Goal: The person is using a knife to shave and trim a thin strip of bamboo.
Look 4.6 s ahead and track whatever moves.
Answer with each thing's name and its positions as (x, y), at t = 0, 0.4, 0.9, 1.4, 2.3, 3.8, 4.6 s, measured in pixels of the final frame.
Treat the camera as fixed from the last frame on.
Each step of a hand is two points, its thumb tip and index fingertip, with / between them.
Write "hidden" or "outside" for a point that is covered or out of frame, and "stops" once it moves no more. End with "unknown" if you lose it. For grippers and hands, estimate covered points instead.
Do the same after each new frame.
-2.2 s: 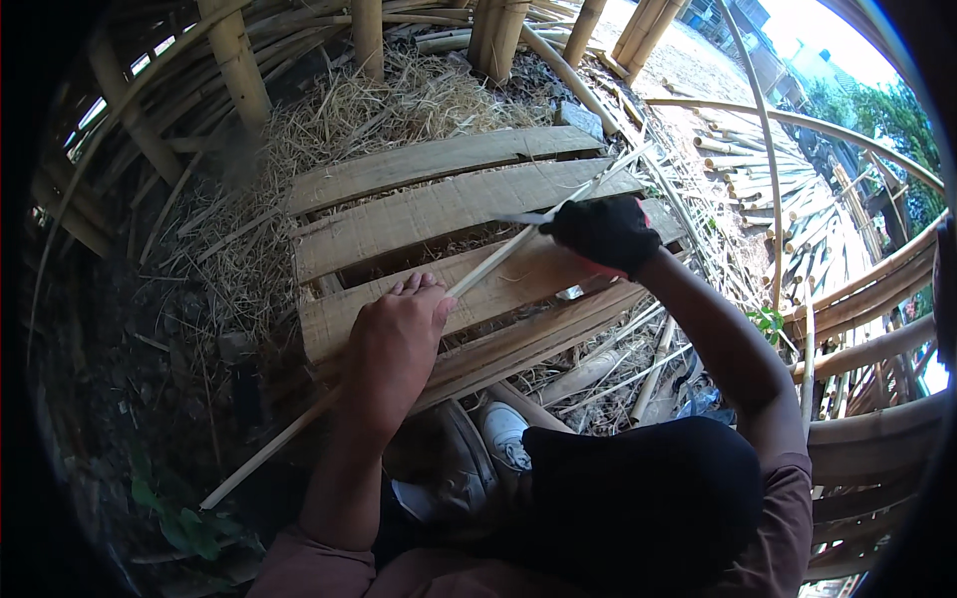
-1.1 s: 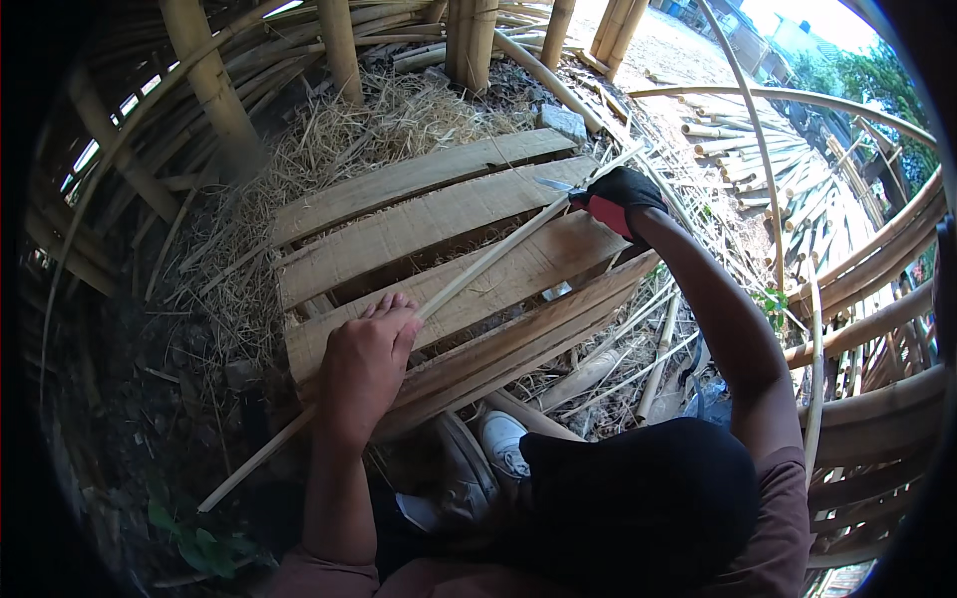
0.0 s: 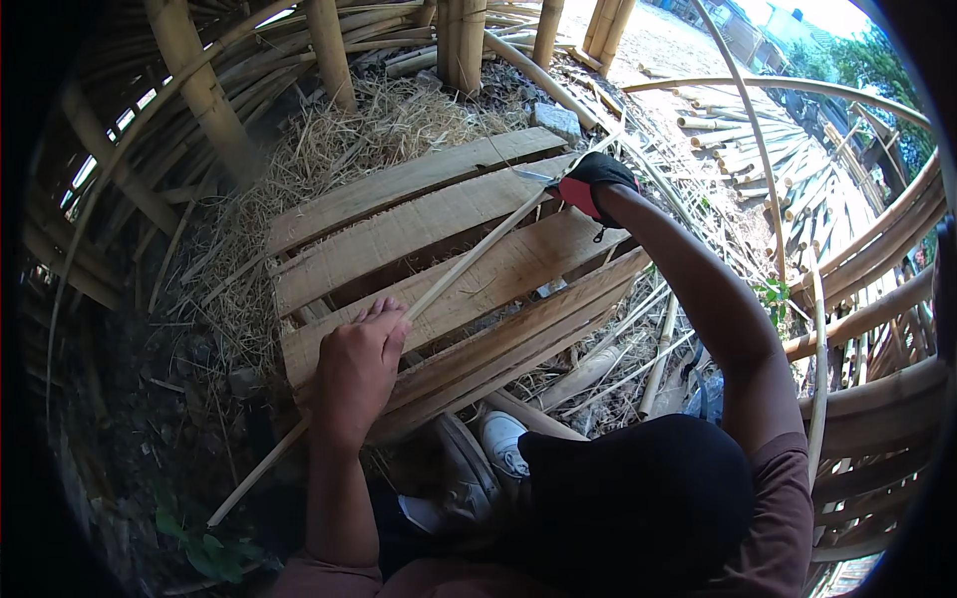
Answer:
long thin bamboo strip: (426, 299) (424, 295) (422, 289) (435, 291) (489, 242) (521, 222) (523, 286)
small knife: (547, 179) (549, 176) (538, 156) (585, 133) (529, 172) (520, 190) (558, 271)
right hand: (554, 189)/(579, 191) (553, 181)/(581, 185) (548, 162)/(560, 172) (584, 141)/(592, 149) (538, 175)/(553, 182) (532, 187)/(552, 196) (556, 295)/(580, 267)

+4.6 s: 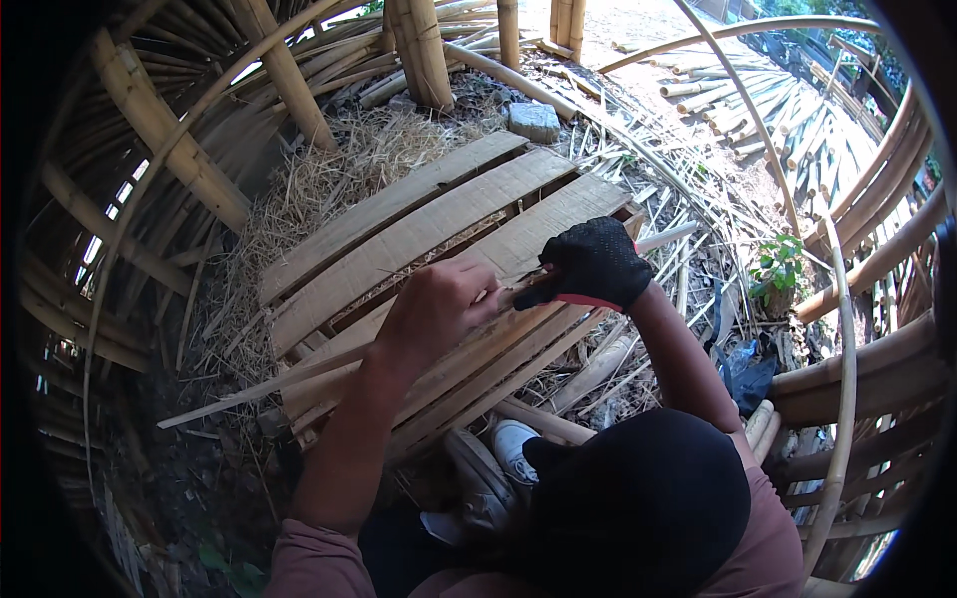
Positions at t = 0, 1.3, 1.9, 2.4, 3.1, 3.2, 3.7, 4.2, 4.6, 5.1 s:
long thin bamboo strip: (493, 296) (486, 279) (485, 251) (456, 252) (456, 271) (452, 275) (417, 279) (410, 272) (411, 274) (414, 267)
small knife: (531, 274) (490, 274) (492, 257) (507, 205) (475, 273) (465, 277) (426, 290) (420, 283) (414, 281) (408, 278)
thin bamboo sliver: hidden hidden hidden (436, 250) (441, 274) (435, 277) (428, 285) (421, 292) (417, 287) (410, 282)
left hand: (495, 291)/(487, 284) (453, 267)/(444, 282) (441, 271)/(437, 292) (424, 246)/(414, 272) (437, 282)/(427, 301) (438, 286)/(429, 304) (436, 314)/(431, 331) (428, 312)/(418, 326) (425, 315)/(416, 328) (406, 302)/(403, 320)
right hand: (530, 299)/(555, 265) (491, 295)/(509, 276) (482, 266)/(513, 276) (515, 216)/(542, 238) (479, 280)/(512, 265) (473, 284)/(501, 268) (451, 294)/(475, 276) (444, 285)/(461, 272) (445, 284)/(454, 276) (426, 275)/(448, 262)

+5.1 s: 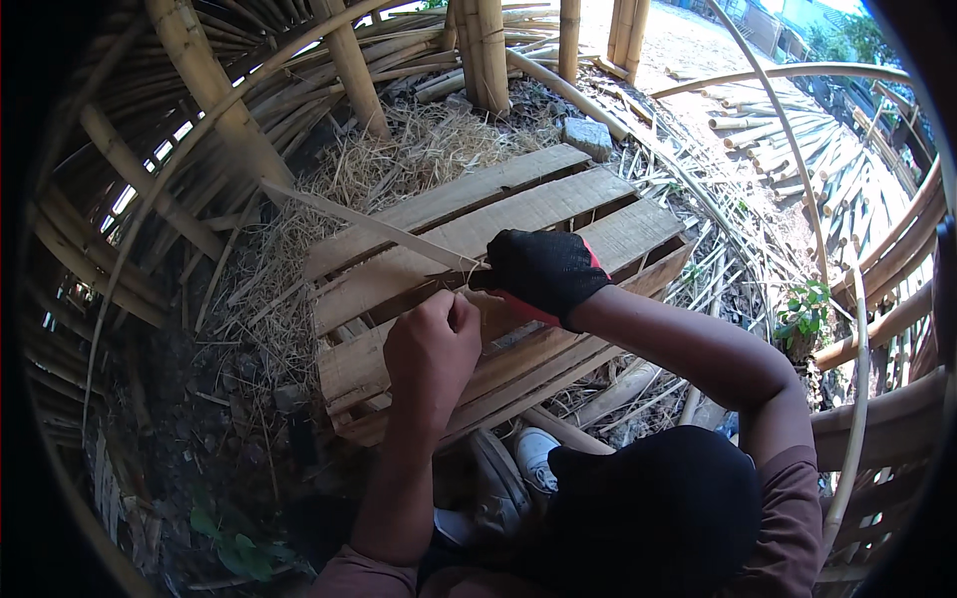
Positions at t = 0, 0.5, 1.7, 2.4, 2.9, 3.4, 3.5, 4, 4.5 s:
long thin bamboo strip: (471, 266) (460, 270) (452, 264) (454, 282) (448, 268) (431, 284) (429, 284) (436, 276) (450, 269)
small knife: (464, 277) (457, 279) (457, 270) (450, 272) (440, 276) (427, 289) (426, 289) (432, 279) (453, 242)
thin bamboo sliver: (467, 281) (465, 274) (471, 280) (460, 285) (452, 288) (448, 301) (448, 302) (456, 300) (468, 267)
left hand: (461, 300)/(454, 318) (461, 288)/(448, 317) (476, 292)/(467, 323) (436, 263)/(426, 299) (457, 302)/(449, 332) (456, 317)/(448, 353) (456, 318)/(448, 352) (460, 319)/(453, 352) (461, 284)/(452, 321)
right hand: (483, 276)/(505, 266) (482, 288)/(500, 277) (474, 276)/(499, 276) (468, 288)/(489, 293) (461, 291)/(480, 286) (444, 298)/(465, 287) (441, 300)/(465, 295) (442, 291)/(477, 295) (456, 275)/(486, 277)

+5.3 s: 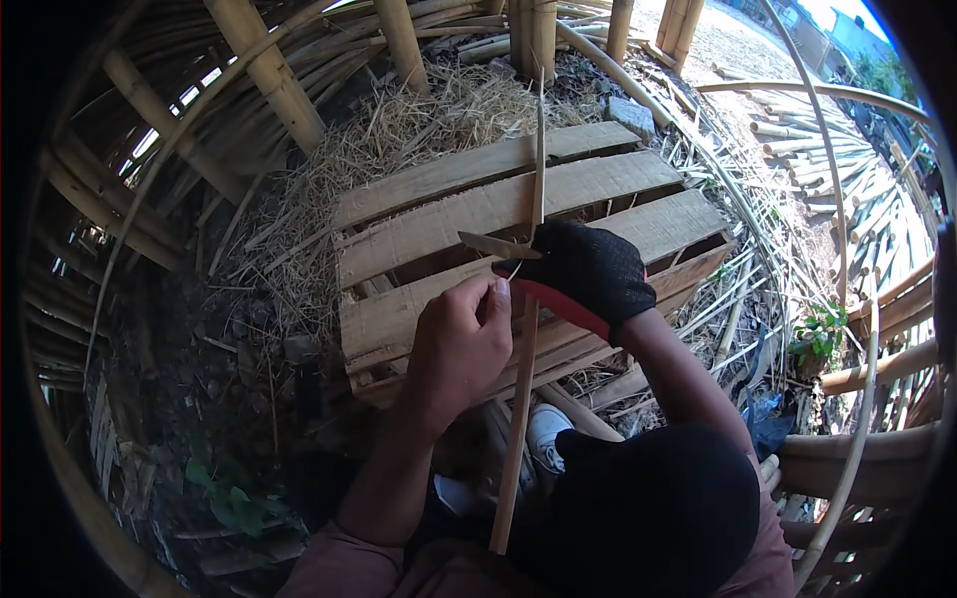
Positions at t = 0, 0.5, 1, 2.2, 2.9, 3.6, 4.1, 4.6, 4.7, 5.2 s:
long thin bamboo strip: (532, 292) (530, 275) (525, 274) (493, 224) (441, 203) (426, 213) (428, 210) (419, 216) stops
small knife: (508, 248) (546, 251) (546, 241) (504, 235) (450, 202) (435, 205) (434, 201) (413, 210) (419, 202) (410, 205)
thin bamboo sliver: (513, 272) (524, 264) hidden hidden (411, 234) (398, 241) (413, 231) (386, 228) stops
left hand: (505, 278)/(498, 299) (506, 254)/(491, 294) (521, 267)/(494, 299) (512, 256)/(486, 271) (443, 245)/(431, 266) (430, 252)/(423, 274) (410, 238)/(406, 258) (377, 213)/(377, 225) (370, 209)/(373, 227) (366, 207)/(364, 237)
right hand: (516, 265)/(550, 249) (580, 262)/(576, 254) (580, 249)/(578, 243) (509, 239)/(541, 231) (445, 185)/(477, 193) (432, 189)/(467, 198) (432, 181)/(468, 195) (422, 214)/(445, 200) (428, 217)/(442, 197) (426, 215)/(430, 201)

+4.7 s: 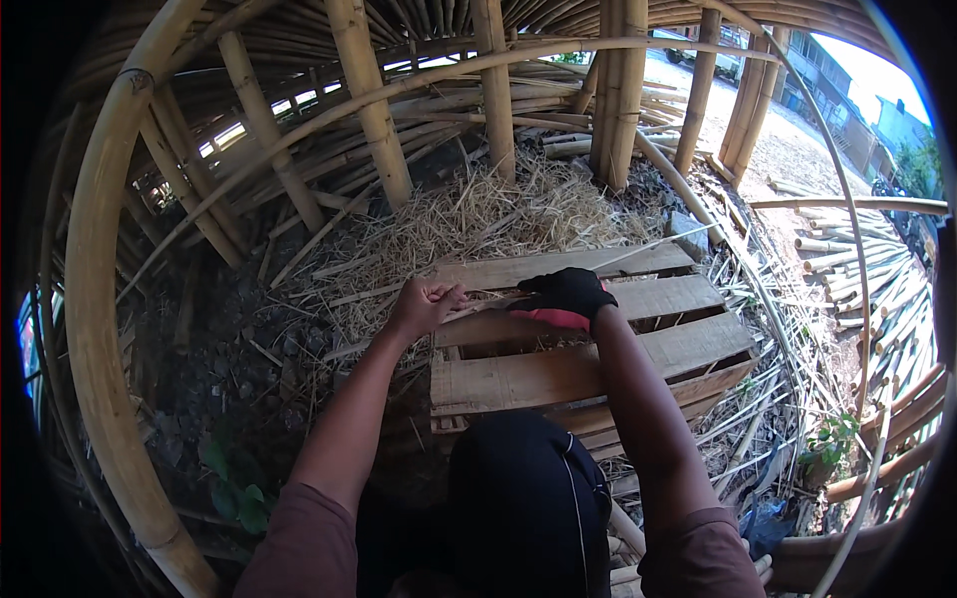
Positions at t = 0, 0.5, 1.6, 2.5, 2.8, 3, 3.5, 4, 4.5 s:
long thin bamboo strip: (505, 300) (505, 301) (499, 299) (518, 313) (507, 314) (510, 313) (504, 316) (499, 323) (492, 321)
small knife: (508, 289) (501, 289) (499, 293) (526, 267) (518, 268) (526, 267) (524, 270) (498, 294) (496, 290)
black smartphone: (350, 422) (350, 422) (350, 422) (350, 422) (350, 422) (350, 422) (355, 413) (359, 415) (376, 397)
thin bamboo sliver: (470, 299) (475, 302) (480, 305) (370, 186) hidden hidden hidden hidden hidden
left hand: (464, 283)/(461, 299) (461, 280)/(452, 306) (470, 303)/(455, 315) (394, 252)/(408, 267) (390, 234)/(365, 203) (269, 285)/(264, 266) (360, 420)/(342, 411) (371, 420)/(350, 415) (362, 398)/(381, 388)
right hand: (517, 304)/(527, 288) (514, 302)/(517, 290) (511, 300)/(533, 300) (526, 277)/(542, 276) (522, 280)/(537, 277) (527, 281)/(543, 278) (517, 280)/(536, 279) (503, 300)/(519, 294) (496, 298)/(514, 291)

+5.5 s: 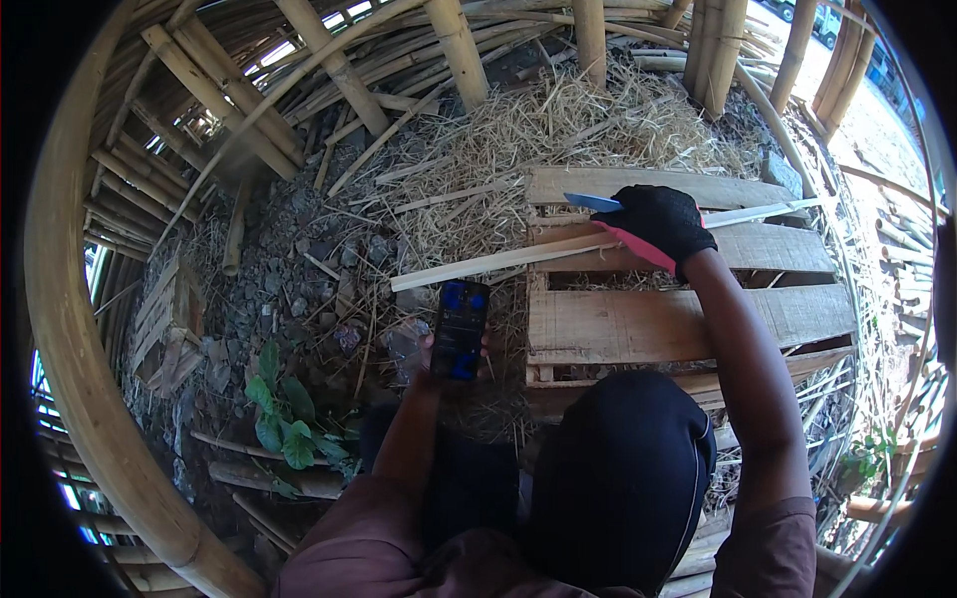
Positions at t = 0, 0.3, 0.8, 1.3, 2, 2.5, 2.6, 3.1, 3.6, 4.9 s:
long thin bamboo strip: (592, 242) (593, 242) (594, 240) (595, 240) (596, 240) (590, 243) (605, 242) (611, 254) (641, 282) (676, 359)
small knife: (600, 203) (600, 203) (605, 203) (603, 204) (600, 206) (592, 227) (600, 224) (595, 218) (686, 155) (683, 345)
black smartphone: (459, 329) (460, 325) (410, 329) (414, 334) (417, 352) stops
left hand: (427, 330)/(484, 314) (429, 331)/(479, 312) (428, 330)/(403, 328) (433, 341)/(409, 343) (408, 346)/(390, 339) (436, 370)/(426, 347) (449, 338)/(437, 305) (495, 295)/(491, 277) (532, 380)/(528, 382) (589, 475)/(633, 475)

